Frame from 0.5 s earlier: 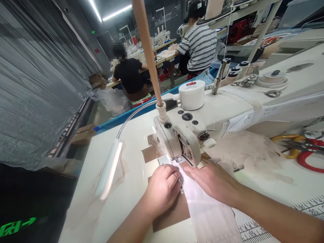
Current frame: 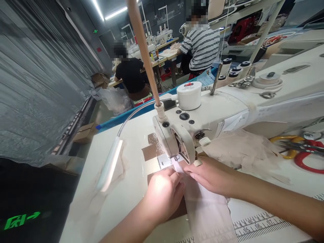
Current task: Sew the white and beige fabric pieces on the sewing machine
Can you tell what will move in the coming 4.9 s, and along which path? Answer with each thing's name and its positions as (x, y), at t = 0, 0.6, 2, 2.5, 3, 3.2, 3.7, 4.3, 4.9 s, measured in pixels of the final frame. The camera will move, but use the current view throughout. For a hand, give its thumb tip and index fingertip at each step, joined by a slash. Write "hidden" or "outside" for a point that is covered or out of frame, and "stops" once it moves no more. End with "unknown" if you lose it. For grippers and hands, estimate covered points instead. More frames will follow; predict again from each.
white and beige layered fabric piece: (205, 209) (201, 202) (200, 201) (198, 200) (202, 201) (203, 201) (201, 198) stops
left hand: (180, 182)/(182, 186) (174, 175)/(177, 180) (175, 173)/(182, 170) (175, 173)/(180, 170) (176, 175)/(180, 171) (177, 175)/(180, 172) (176, 175)/(179, 170) (177, 178)/(181, 171) (180, 183)/(181, 171)
right hand: (191, 171)/(193, 178) (183, 163)/(189, 171) (187, 167)/(187, 175) (186, 168)/(190, 177) (185, 169)/(187, 176) (187, 169)/(188, 176) (186, 166)/(183, 172) stops

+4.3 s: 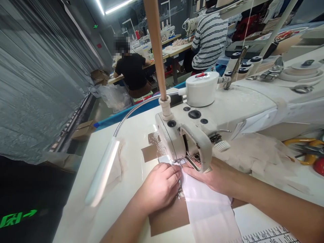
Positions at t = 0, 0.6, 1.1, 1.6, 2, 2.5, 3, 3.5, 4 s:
white and beige layered fabric piece: (207, 208) (206, 209) (205, 209) (204, 207) (205, 207) (204, 208) (201, 206) stops
left hand: (181, 182)/(184, 175) (183, 188)/(184, 175) (185, 189)/(183, 173) (185, 192)/(185, 176) (187, 192)/(187, 175) (187, 193)/(185, 175) (187, 194)/(185, 177) (185, 193)/(184, 179) (189, 196)/(186, 175)
right hand: (190, 169)/(188, 174) (190, 172)/(187, 175) (191, 169)/(183, 172) (191, 171)/(185, 173) (189, 170)/(185, 175) (194, 172)/(187, 177) (191, 170)/(185, 174) (193, 172)/(185, 175) (197, 173)/(184, 172)

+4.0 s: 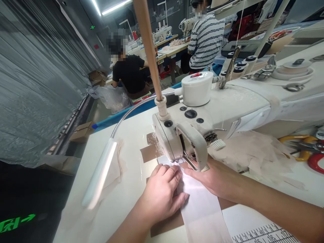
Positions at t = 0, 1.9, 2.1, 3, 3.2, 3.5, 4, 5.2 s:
white and beige layered fabric piece: (199, 206) (183, 201) (183, 201) (179, 199) (179, 198) (179, 197) (178, 195) (167, 180)
left hand: (188, 195)/(184, 174) (180, 185)/(182, 172) (178, 183)/(180, 173) (175, 180)/(180, 173) (174, 179)/(181, 172) (176, 180)/(181, 172) (177, 184)/(178, 170) (175, 204)/(189, 200)

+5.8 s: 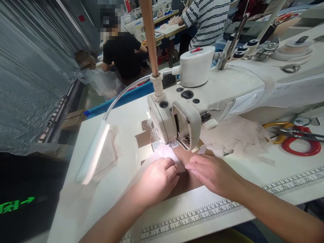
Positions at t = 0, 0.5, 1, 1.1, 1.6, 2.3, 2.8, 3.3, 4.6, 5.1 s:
white and beige layered fabric piece: (159, 158) (160, 156) (160, 156) (159, 157) (160, 157) (161, 155) (166, 157) (168, 160) (163, 156) (162, 153)
left hand: (178, 174)/(181, 172) (177, 170)/(180, 173) (178, 172)/(182, 170) (179, 172)/(183, 169) (179, 175)/(183, 171) (176, 173)/(179, 167) (173, 165)/(176, 158) (170, 162)/(174, 154) (169, 162)/(171, 162) (171, 165)/(176, 159)
right hand: (194, 168)/(187, 171) (194, 171)/(190, 175) (198, 174)/(188, 177) (198, 175)/(188, 177) (198, 174)/(187, 176) (198, 176)/(186, 176) (198, 175)/(185, 176) (194, 172)/(181, 170) (184, 161)/(183, 169) (186, 161)/(181, 166)

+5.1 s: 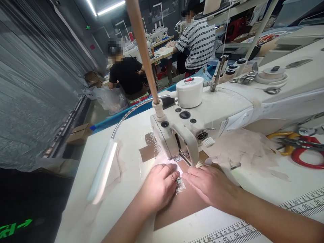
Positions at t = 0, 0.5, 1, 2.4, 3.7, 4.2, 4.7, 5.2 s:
white and beige layered fabric piece: (167, 167) (166, 166) (165, 166) (165, 163) (159, 161) (160, 159) (159, 158) (156, 157)
left hand: (177, 181)/(181, 174) (177, 182)/(181, 174) (177, 182)/(182, 173) (176, 178)/(182, 171) (172, 174)/(178, 165) (172, 174)/(178, 166) (172, 170)/(177, 163) (170, 169)/(173, 161)
right hand: (192, 177)/(187, 182) (193, 174)/(183, 172) (192, 173)/(187, 178) (192, 172)/(180, 170) (191, 169)/(176, 163) (189, 168)/(179, 169) (192, 169)/(183, 172) (192, 168)/(178, 167)

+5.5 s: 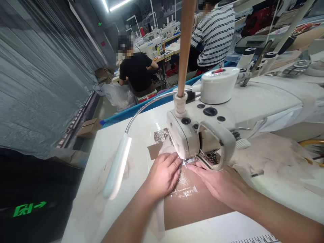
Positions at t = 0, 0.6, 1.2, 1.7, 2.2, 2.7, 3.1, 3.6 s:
white and beige layered fabric piece: (166, 155) (173, 172) (179, 177) (181, 178) (182, 179) (180, 186) (177, 202) (178, 206)
left hand: (180, 170)/(184, 160) (184, 191)/(179, 178) (188, 193)/(191, 177) (191, 184)/(190, 168) (195, 190)/(190, 175) (189, 184)/(192, 179) (187, 180)/(187, 166) (193, 189)/(186, 166)

